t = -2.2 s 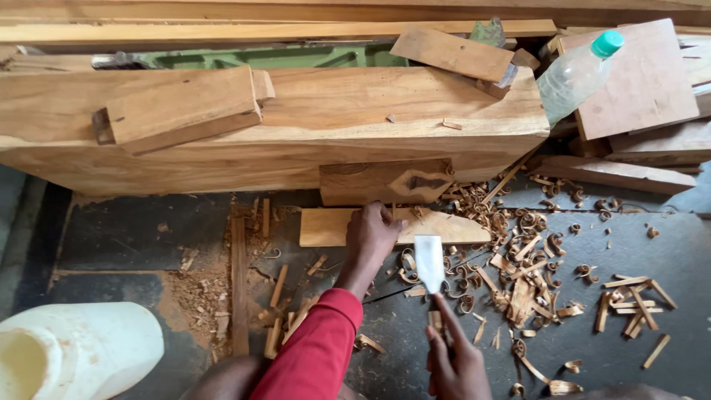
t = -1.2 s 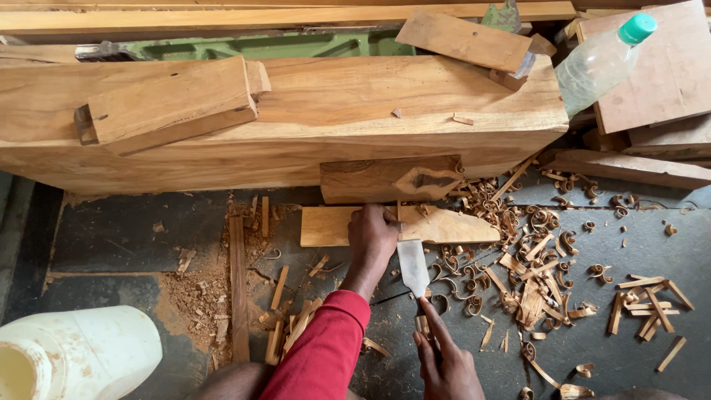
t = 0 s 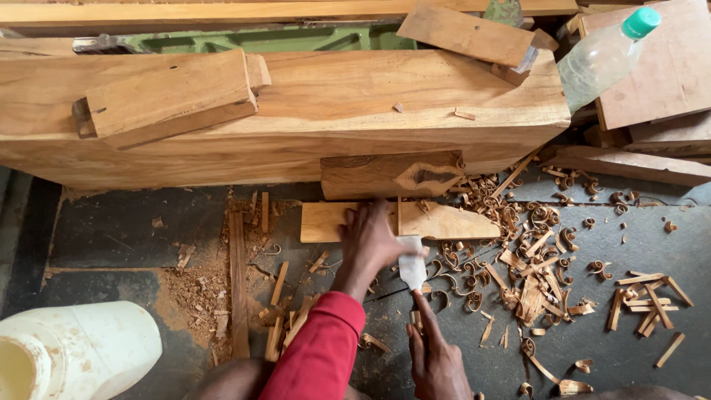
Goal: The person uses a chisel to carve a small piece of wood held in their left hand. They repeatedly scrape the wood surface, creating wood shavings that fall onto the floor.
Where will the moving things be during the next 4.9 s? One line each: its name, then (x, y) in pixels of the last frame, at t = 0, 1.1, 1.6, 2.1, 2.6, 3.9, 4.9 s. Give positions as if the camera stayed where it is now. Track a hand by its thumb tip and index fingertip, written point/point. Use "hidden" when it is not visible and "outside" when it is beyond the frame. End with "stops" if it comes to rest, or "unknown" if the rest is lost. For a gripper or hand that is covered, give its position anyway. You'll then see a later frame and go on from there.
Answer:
wide chisel with wooden handle: (418, 300) (453, 266) (455, 293) (432, 302) (428, 300) (414, 276) (438, 303)
left hand: (419, 252)/(377, 198) (395, 210)/(360, 205) (393, 220)/(387, 217) (397, 216)/(389, 220) (395, 217)/(388, 223) (410, 229)/(367, 195) (403, 214)/(395, 216)
right hand: (414, 326)/(424, 285) (439, 294)/(460, 257) (441, 326)/(461, 285) (422, 335)/(435, 289) (425, 337)/(432, 288) (408, 302)/(420, 262) (427, 334)/(442, 295)

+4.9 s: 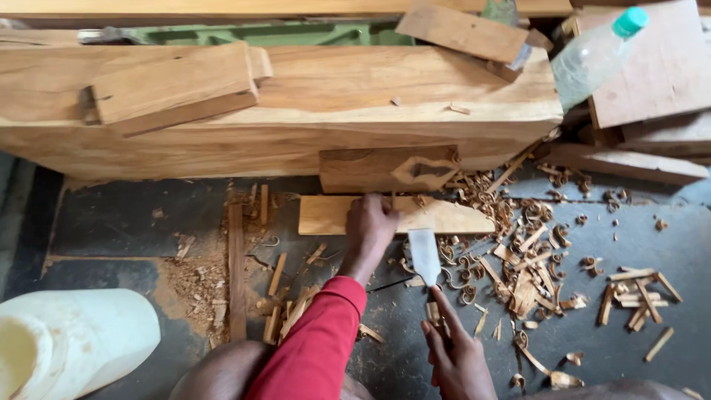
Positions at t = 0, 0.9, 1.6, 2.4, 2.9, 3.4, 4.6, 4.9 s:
wide chisel with wooden handle: (431, 296) (414, 291) (404, 253) (443, 271) (445, 285) stops
small wooden peg: (393, 203) (392, 207) (389, 201) (394, 201) (435, 241) (457, 236) (462, 253) (466, 260)
left hand: (397, 211)/(390, 213) (405, 227)/(379, 216) (406, 214)/(381, 212) (396, 214)/(384, 210) (436, 251)/(434, 236) (456, 242)/(457, 214) (456, 260)/(458, 239) (463, 264)/(462, 247)
right hand: (421, 325)/(436, 288) (408, 318)/(423, 279) (395, 276)/(408, 239) (441, 300)/(454, 260) (451, 327)/(468, 284) (436, 346)/(450, 300) (420, 353)/(441, 302) (418, 352)/(441, 299)

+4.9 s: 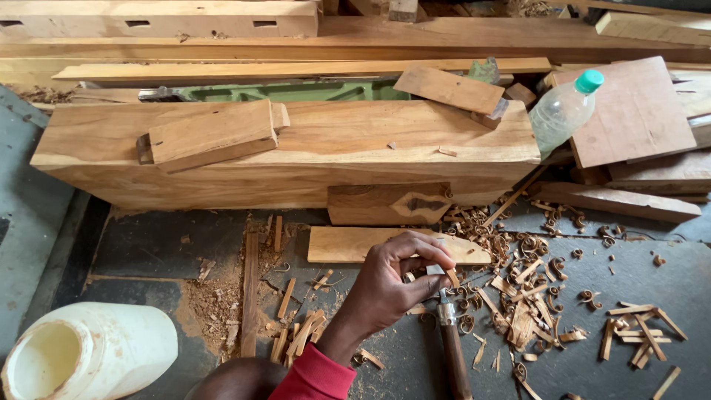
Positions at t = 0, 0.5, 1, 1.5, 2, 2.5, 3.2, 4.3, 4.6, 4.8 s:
wide chisel with wooden handle: (447, 311) (447, 311) (446, 306) (434, 326) (418, 324) (414, 318) (407, 283) (430, 317) (422, 314) (417, 317)
small wooden peg: (451, 277) (415, 239) (399, 236) (397, 232) (397, 233) (400, 236) (398, 225) (397, 240) stops
left hand: (450, 282)/(449, 267) (411, 253)/(411, 241) (395, 241)/(392, 240) (398, 237)/(390, 236) (399, 235)/(390, 234) (408, 276)/(373, 241) (405, 245)/(377, 239) (401, 237)/(394, 236) (397, 234)/(388, 233) (398, 234)/(389, 232)
right hand: (420, 372)/(443, 324) (429, 371)/(454, 323) (437, 350)/(458, 318) (438, 373)/(451, 324) (422, 360)/(432, 322) (412, 349)/(430, 314) (409, 308)/(425, 280) (427, 346)/(446, 314) (420, 345)/(437, 311) (417, 347)/(433, 315)

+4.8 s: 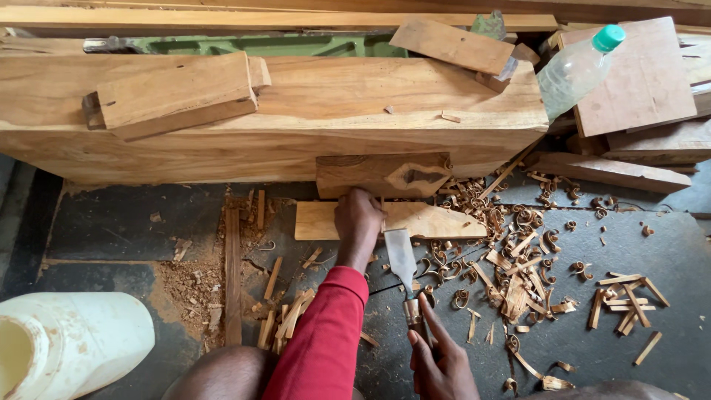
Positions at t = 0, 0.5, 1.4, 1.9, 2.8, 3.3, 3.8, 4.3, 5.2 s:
wide chisel with wooden handle: (411, 302) (404, 306) (398, 283) (391, 259) (417, 288) stops
small wooden peg: (383, 214) (382, 215) (384, 205) (384, 197) (472, 342) (544, 305) (540, 346) stops
small wooden peg: (273, 278) (273, 278) (273, 278) (273, 278) (273, 278) (293, 249) (311, 222) (366, 217) (390, 214)
left hand: (386, 212)/(376, 210) (386, 215)/(367, 217) (392, 230)/(370, 225) (389, 204)/(371, 209) (467, 367)/(472, 346) (289, 247)/(279, 232) (316, 227)/(309, 229) (367, 210)/(366, 200) (385, 222)/(397, 203)
right hand: (410, 332)/(425, 297) (405, 335)/(417, 302) (396, 310)/(413, 277) (391, 280)/(407, 244) (490, 325)/(471, 307) (555, 301)/(550, 292) (384, 375)/(378, 354) (278, 394)/(273, 374) (288, 397)/(282, 374)

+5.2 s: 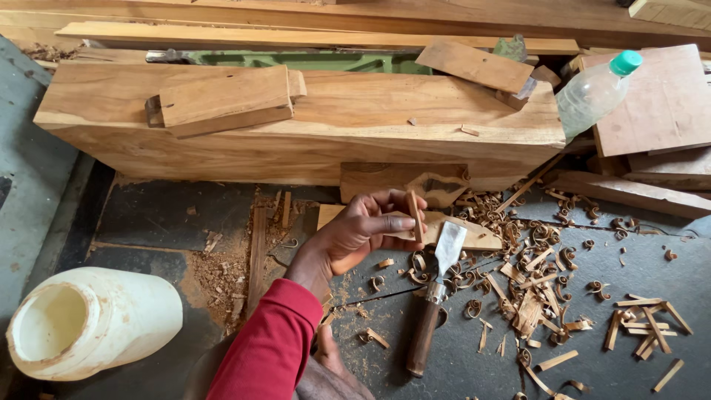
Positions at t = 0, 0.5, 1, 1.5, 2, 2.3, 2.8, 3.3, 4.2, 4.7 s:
small wooden peg: (416, 217) (427, 220) (435, 294) outside stops
small wooden peg: hidden hidden hidden hidden hidden (341, 294) (367, 275) (462, 284) stops
left hand: (411, 223)/(422, 207) (419, 238)/(425, 223) (437, 287)/(441, 273) (329, 242)/(318, 240) (320, 297)/(314, 294) (338, 283)/(338, 280) (361, 262)/(363, 253) (470, 294)/(466, 277) (470, 296)/(469, 279) (467, 289)/(471, 273)
right hand: (310, 386)/(305, 364) (336, 382)/(331, 358) (472, 330)/(461, 313) (472, 336)/(450, 330) (391, 395)/(384, 378) (376, 393)/(370, 378) (441, 334)/(447, 314) (470, 328)/(470, 299) (476, 319)/(458, 315) (468, 320)/(462, 311)

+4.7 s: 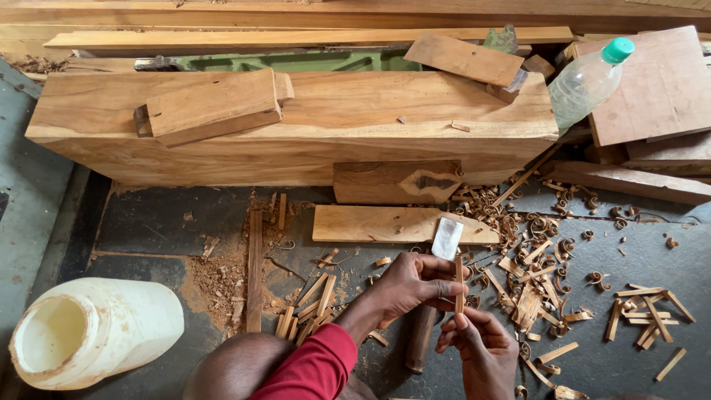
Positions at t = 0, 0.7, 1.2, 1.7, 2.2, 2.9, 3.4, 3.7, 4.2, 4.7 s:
wide chisel with wooden handle: (431, 302) (431, 302) (442, 287) (447, 298) (426, 304) (418, 304) (418, 304) (417, 303) (418, 302) (423, 304)
small wooden peg: (459, 284) (421, 244) (401, 222) (401, 221) (403, 222) (404, 220) (403, 218) (411, 214) stops
left hand: (459, 289)/(465, 272) (438, 244)/(429, 231) (406, 227)/(400, 221) (408, 224)/(401, 221) (411, 224)/(401, 220) (412, 224)/(402, 220) (411, 223)/(404, 219) (414, 222)/(405, 217) (411, 221)/(406, 221) (419, 221)/(412, 222)
right hand: (465, 319)/(458, 310) (452, 306)/(472, 290) (428, 343)/(453, 308) (441, 348)/(471, 307) (429, 345)/(447, 308) (429, 338)/(447, 310) (426, 340)/(444, 309) (418, 340)/(440, 306) (422, 339)/(445, 305) (424, 339)/(448, 309)

